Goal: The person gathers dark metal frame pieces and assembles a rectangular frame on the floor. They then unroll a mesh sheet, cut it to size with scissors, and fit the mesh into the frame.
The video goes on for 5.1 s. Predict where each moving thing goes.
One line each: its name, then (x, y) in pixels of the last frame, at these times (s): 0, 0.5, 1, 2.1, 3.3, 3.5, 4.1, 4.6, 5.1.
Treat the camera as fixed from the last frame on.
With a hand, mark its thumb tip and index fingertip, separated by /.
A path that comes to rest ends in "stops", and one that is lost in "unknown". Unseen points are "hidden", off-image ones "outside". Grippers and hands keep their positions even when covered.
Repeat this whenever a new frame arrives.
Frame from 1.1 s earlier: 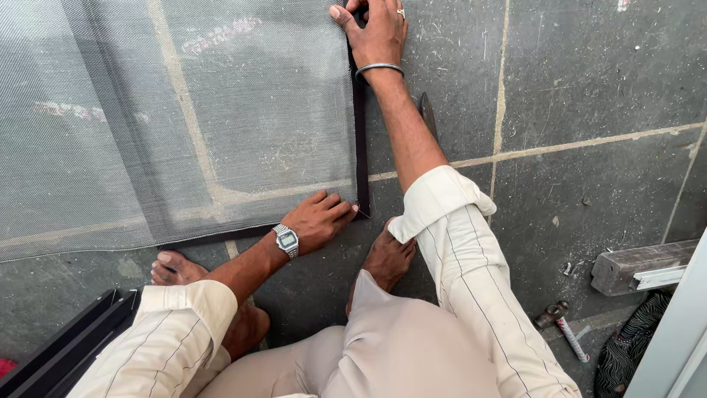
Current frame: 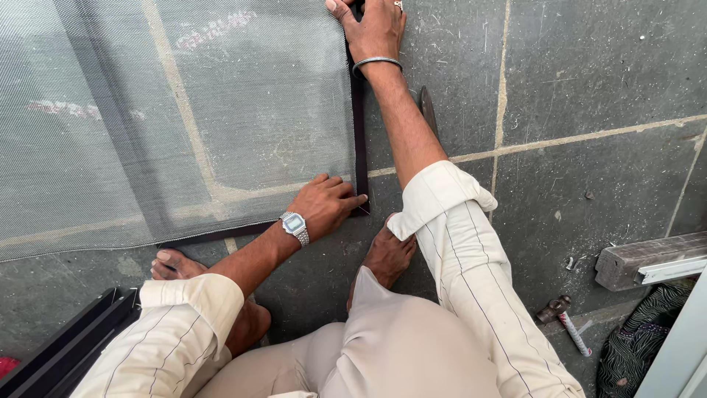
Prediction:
grey mesh sheet with roll: (177, 116) (114, 98) (125, 31) outside outside outside outside outside outside
left hand: (350, 210)/(360, 198) (348, 219)/(356, 204) (345, 223)/(356, 204) (370, 195)/(368, 188) (335, 220)/(356, 212) (337, 225)/(345, 219) (337, 220)/(345, 213) (341, 217)/(343, 212) (353, 216)/(351, 208)
right hand: (329, 8)/(354, 6) (325, 5)/(352, 3) (330, 3)/(352, 5) (319, 45)/(341, 33) (342, 45)/(351, 30) (342, 48)/(352, 39) (352, 46)/(355, 36) (355, 49)/(359, 43) (356, 45)/(360, 38)

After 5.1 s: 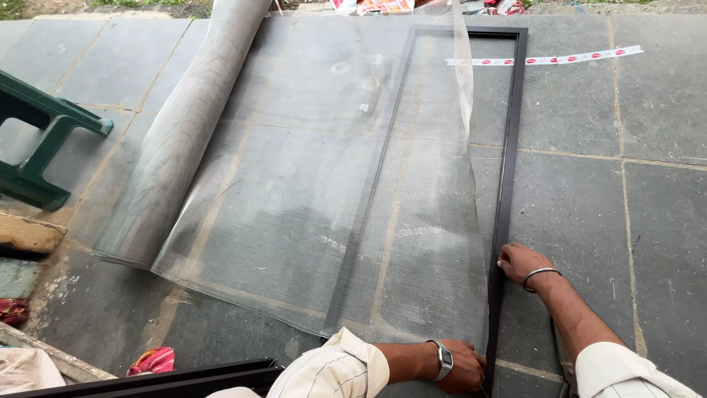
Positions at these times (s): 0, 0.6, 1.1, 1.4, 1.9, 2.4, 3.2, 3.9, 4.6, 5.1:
grey mesh sheet with roll: (315, 177) (308, 175) (305, 172) (308, 171) (345, 194) (381, 212) (411, 195) (410, 179) (411, 183) (422, 189)
left hand: (470, 395)/(468, 389) (461, 389)/(462, 386) (463, 388)/(463, 387) (472, 389)/(472, 386) (469, 383)/(474, 388) (466, 373)/(487, 388) (458, 380)/(462, 382) (465, 384)/(465, 384) (461, 382)/(464, 384) (464, 381)/(472, 385)
right hand: (501, 263)/(504, 261) (495, 264)/(507, 265) (490, 271)/(505, 267) (492, 270)/(507, 267) (493, 271)/(505, 267) (498, 272)/(508, 269) (530, 271)/(535, 267) (529, 274)/(531, 264) stops

